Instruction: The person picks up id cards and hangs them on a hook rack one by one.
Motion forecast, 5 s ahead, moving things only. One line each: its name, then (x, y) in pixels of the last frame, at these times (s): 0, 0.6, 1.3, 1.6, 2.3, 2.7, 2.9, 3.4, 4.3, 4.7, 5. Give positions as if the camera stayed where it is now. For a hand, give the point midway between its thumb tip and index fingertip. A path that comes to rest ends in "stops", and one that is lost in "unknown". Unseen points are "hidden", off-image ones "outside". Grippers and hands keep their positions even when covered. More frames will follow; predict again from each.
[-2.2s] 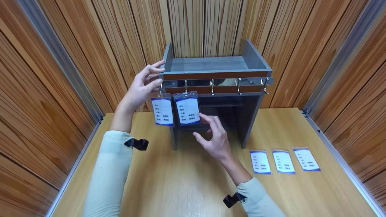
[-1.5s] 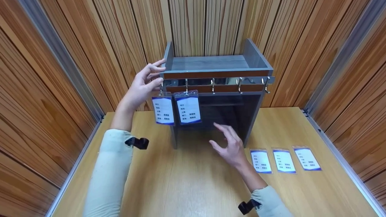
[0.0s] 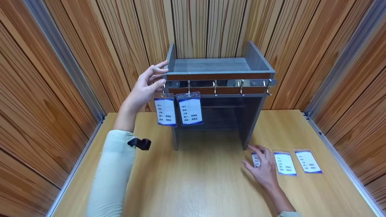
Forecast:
right hand: (249, 154) (256, 153) (256, 155) stops

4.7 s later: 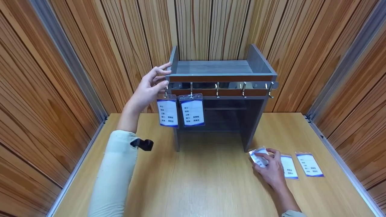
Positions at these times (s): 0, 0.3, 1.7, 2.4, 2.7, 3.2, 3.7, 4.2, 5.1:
blue and white ID card in clear holder: (261, 160) (260, 159) (248, 152) (237, 143) (233, 141) (228, 135) (227, 130) (226, 123) (222, 114)
right hand: (258, 160) (257, 160) (247, 154) (238, 143) (234, 140) (229, 134) (226, 128) (225, 122) (222, 112)

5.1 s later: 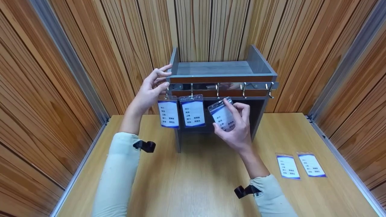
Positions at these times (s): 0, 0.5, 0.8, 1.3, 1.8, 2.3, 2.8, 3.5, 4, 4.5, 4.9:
blue and white ID card in clear holder: (223, 115) (221, 111) (221, 110) (221, 110) (219, 110) (217, 110) stops
right hand: (222, 113) (220, 108) (220, 108) (219, 107) (218, 106) (218, 105) (218, 107) (221, 112) (226, 117) (230, 123) (233, 131)

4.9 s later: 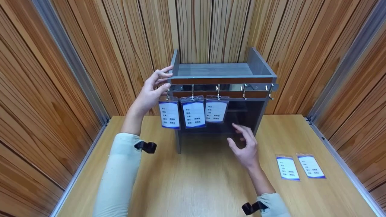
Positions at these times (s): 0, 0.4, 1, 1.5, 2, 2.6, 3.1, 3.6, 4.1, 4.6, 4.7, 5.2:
right hand: (234, 132) (239, 136) (248, 145) (260, 152) (274, 156) (280, 158) (280, 158) (281, 160) (284, 163) (282, 165) stops

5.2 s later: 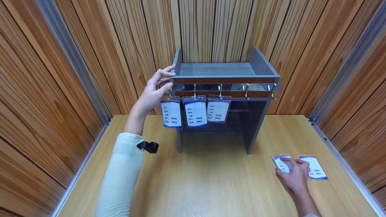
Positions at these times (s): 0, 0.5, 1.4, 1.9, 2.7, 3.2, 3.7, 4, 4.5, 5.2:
blue and white ID card in clear holder: (283, 166) (284, 165) (276, 161) (272, 160) (265, 157) (262, 153) (257, 146) (254, 144) (251, 135) (250, 124)
right hand: (282, 164) (282, 163) (274, 163) (271, 163) (264, 161) (261, 157) (258, 148) (256, 144) (251, 137) (249, 125)

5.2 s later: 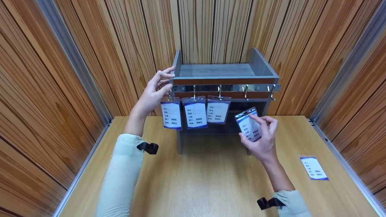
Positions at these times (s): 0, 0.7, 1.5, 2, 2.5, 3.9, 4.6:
blue and white ID card in clear holder: (249, 125) (251, 116) (250, 113) (250, 113) (249, 112) (244, 110) (243, 111)
right hand: (249, 126) (250, 115) (249, 113) (248, 112) (248, 110) (245, 112) (247, 121)

